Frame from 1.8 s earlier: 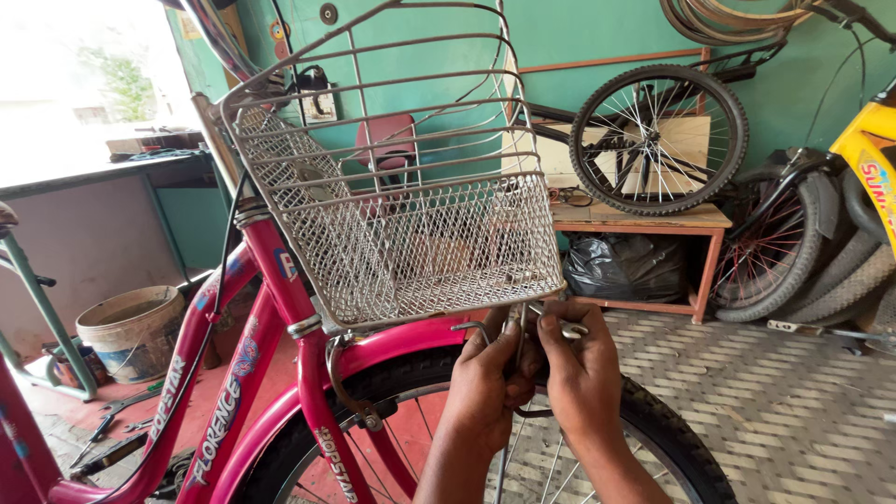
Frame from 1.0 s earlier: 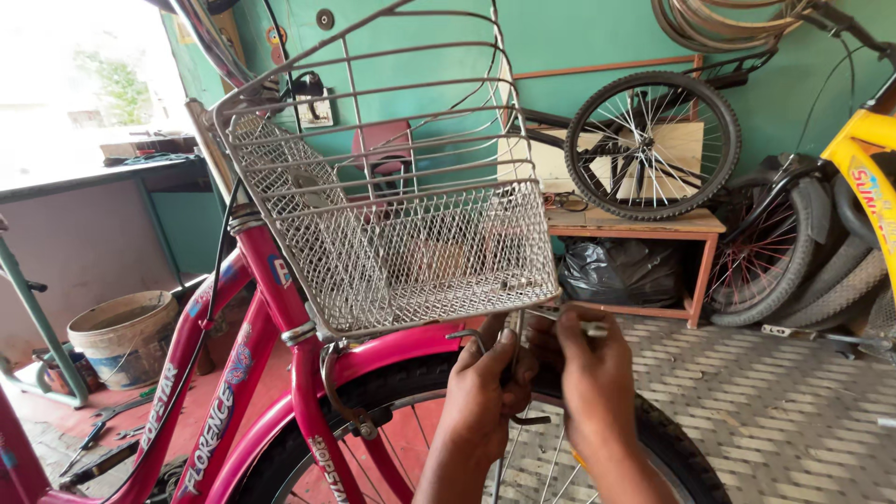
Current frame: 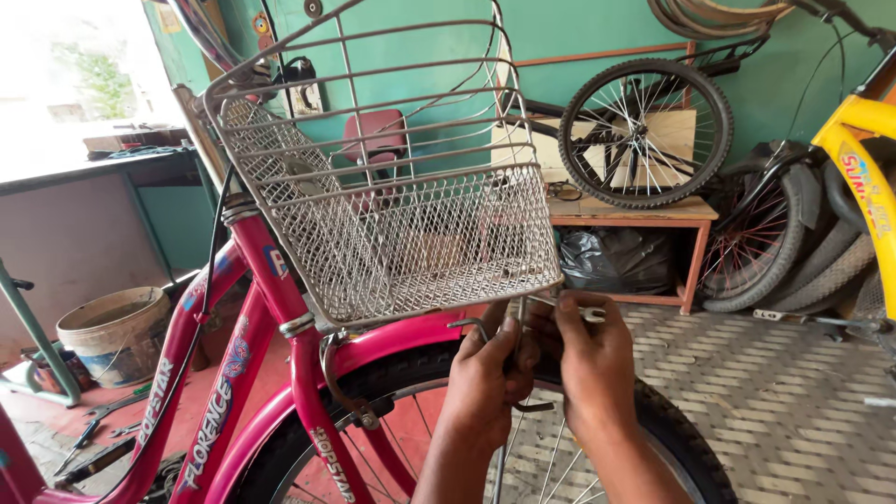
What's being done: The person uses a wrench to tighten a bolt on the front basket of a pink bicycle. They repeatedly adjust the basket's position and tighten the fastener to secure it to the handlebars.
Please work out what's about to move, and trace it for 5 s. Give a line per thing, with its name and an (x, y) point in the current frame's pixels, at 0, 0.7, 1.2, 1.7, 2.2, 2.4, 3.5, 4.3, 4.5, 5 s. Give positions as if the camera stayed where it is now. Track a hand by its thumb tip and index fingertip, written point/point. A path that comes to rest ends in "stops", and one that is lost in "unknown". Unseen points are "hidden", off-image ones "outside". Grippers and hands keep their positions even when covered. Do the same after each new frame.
small steel wrench: (571, 309) (568, 287) (565, 316) (561, 304) (573, 305) (556, 320) (569, 293) (556, 316) (565, 300) (569, 304)
left hand: (510, 320)/(524, 301) (515, 321)/(525, 307) (510, 327)/(522, 300) (512, 325)/(521, 291) (512, 327)/(519, 292) (511, 322)/(524, 294) (516, 331)/(520, 300) (513, 332)/(531, 334) stops
right hand: (567, 304)/(564, 304) (570, 276)/(549, 284) (553, 309)/(552, 308) (568, 304)/(555, 304) (590, 302)/(574, 303) (553, 321)/(549, 316) (594, 281)/(568, 287) (561, 321)/(559, 311) (593, 302)/(574, 302) (598, 303)/(579, 303)

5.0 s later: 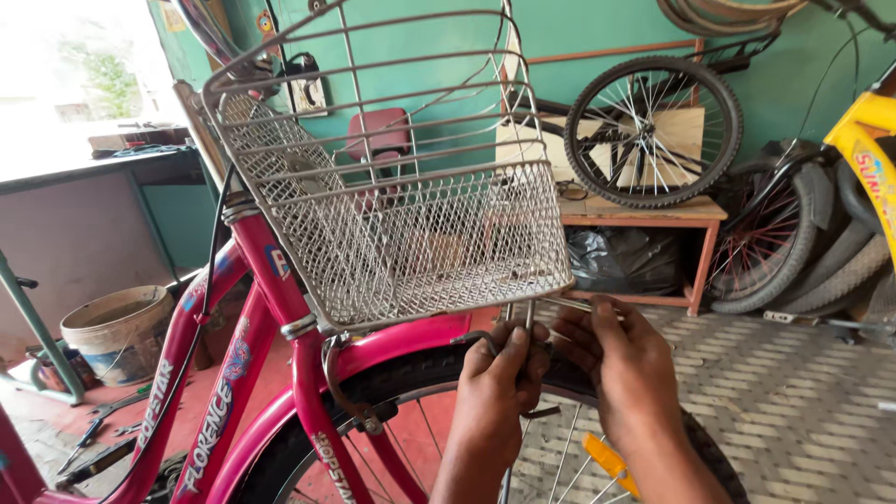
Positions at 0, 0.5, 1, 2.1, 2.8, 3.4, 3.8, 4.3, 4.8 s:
small steel wrench: (577, 305) (566, 310) (568, 313) hidden hidden (601, 299) (571, 313) (556, 317) (575, 302)
left hand: (521, 333)/(539, 339) (521, 331)/(536, 338) (520, 329)/(528, 302) (520, 329)/(529, 315) (519, 334)/(522, 304) (520, 330)/(521, 300) (519, 331)/(520, 299) (518, 332)/(518, 302) (521, 334)/(527, 297)
right hand: (606, 305)/(587, 305) (576, 320)/(578, 313) (573, 319)/(571, 313) (834, 222)/(837, 220) (739, 131)/(751, 124) (639, 294)/(633, 298) (600, 324)/(591, 319) (580, 330)/(570, 324) (603, 306)/(585, 302)

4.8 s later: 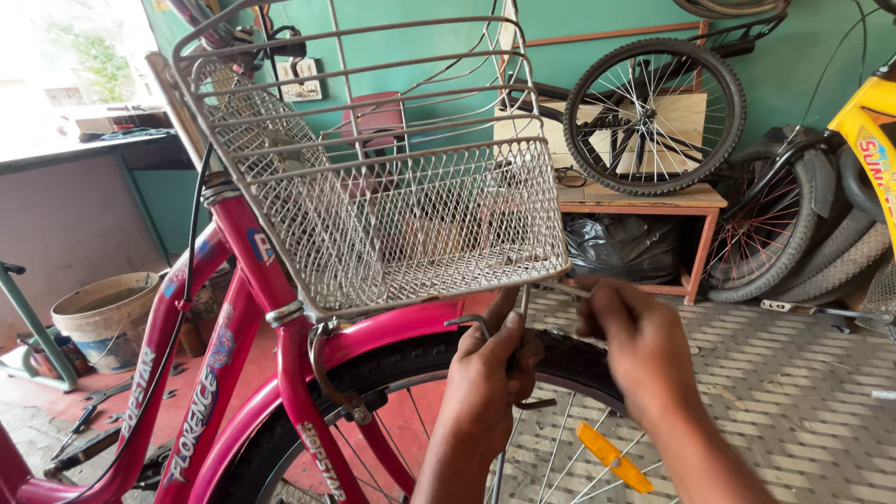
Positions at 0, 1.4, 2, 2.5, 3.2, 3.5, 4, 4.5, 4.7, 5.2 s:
small steel wrench: (571, 290) (555, 300) (574, 277) (564, 300) (550, 302) (588, 328) (589, 283) (547, 298) (555, 296) (565, 283)
left hand: (516, 322)/(522, 284) (513, 320)/(520, 283) (516, 322)/(520, 286) (515, 321)/(522, 284) (514, 319)/(523, 284) (513, 323)/(527, 294) (513, 320)/(528, 305) (515, 318)/(522, 283) stops
right hand: (600, 294)/(582, 289) (565, 318)/(561, 304) (598, 272)/(579, 278) (579, 316)/(587, 301) (560, 321)/(562, 312) (632, 325)/(616, 323) (631, 293)/(615, 290) (565, 323)/(555, 305) (563, 314)/(561, 287) (587, 279)/(563, 279)

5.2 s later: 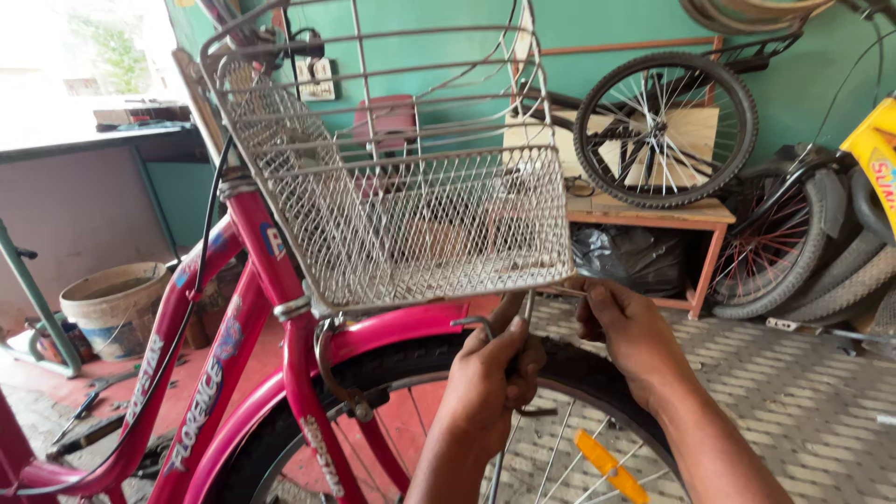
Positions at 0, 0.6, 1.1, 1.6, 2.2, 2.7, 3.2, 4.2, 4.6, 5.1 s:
small steel wrench: (570, 291) (576, 295) (555, 304) (538, 312) (584, 291) (586, 288) (575, 279) (577, 278) (590, 285) (570, 308)
dark hex key: (489, 330) (487, 310) stops
left hand: (518, 321)/(529, 289) (512, 297)/(519, 315) (525, 306)/(522, 321) (510, 301)/(518, 311) (510, 302)/(512, 322) (509, 301)/(513, 325) (512, 299)/(513, 329) (510, 300)/(509, 330) (509, 300)/(509, 329) (509, 300)/(515, 321)
right hand: (592, 288)/(568, 287) (591, 305)/(587, 290) (549, 337)/(557, 304) (526, 349)/(535, 328) (615, 293)/(594, 291) (614, 290)/(595, 286) (601, 265)/(579, 276) (604, 265)/(583, 272) (620, 280)/(605, 277) (563, 320)/(582, 309)

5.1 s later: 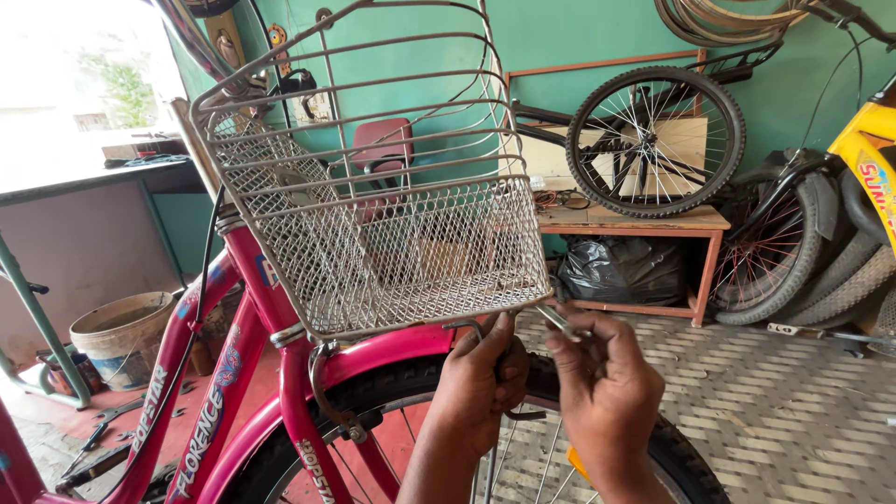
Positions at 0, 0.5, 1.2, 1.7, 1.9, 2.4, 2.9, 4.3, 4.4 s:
small steel wrench: (560, 323) (544, 322) (587, 293) (584, 298) (573, 304) (590, 292) (562, 318) (591, 294) (579, 300)
right hand: (554, 336)/(572, 324) (537, 346)/(555, 334) (625, 286)/(607, 285) (596, 299)/(595, 287) (588, 306)/(587, 296) (630, 280)/(613, 285) (558, 326)/(576, 317) (628, 283)/(618, 284) (606, 303)/(605, 293)

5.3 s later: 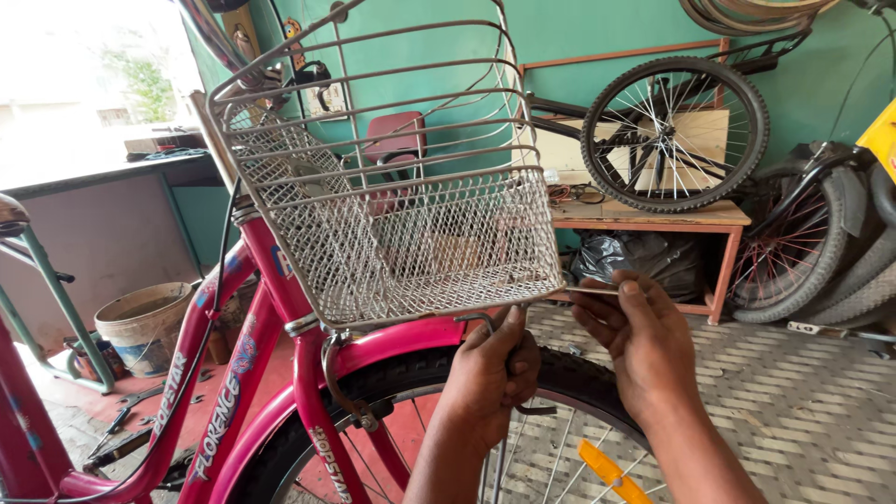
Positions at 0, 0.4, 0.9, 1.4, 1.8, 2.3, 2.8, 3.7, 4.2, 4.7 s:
small steel wrench: (596, 291) (598, 291) (582, 282) (602, 291) (566, 324) (604, 296) (603, 286) (506, 70) (502, 78) (542, 196)
dark hex key: (490, 326) (489, 326) (491, 326) (491, 327) (492, 326) (491, 327) (486, 329) (339, 376) outside hidden
silver wire bicycle basket: (393, 192) (393, 191) (394, 190) (392, 191) (395, 189) (391, 191) (393, 195) (414, 217) (422, 226) (458, 247)
left hand: (514, 309)/(517, 336) (512, 309)/(515, 336) (514, 310)/(519, 336) (516, 309)/(518, 343) (516, 310)/(523, 336) (515, 309)/(516, 340) (510, 313)/(512, 343) (370, 319)/(373, 315) outside (449, 151)/(445, 156)
right hand: (629, 284)/(613, 278) (626, 285)/(612, 275) (605, 269)/(584, 273) (599, 288)/(600, 280) (549, 321)/(562, 312) (609, 289)/(598, 289) (620, 274)/(594, 283) (491, 77)/(484, 96) (489, 87)/(482, 102) (531, 207)/(522, 208)

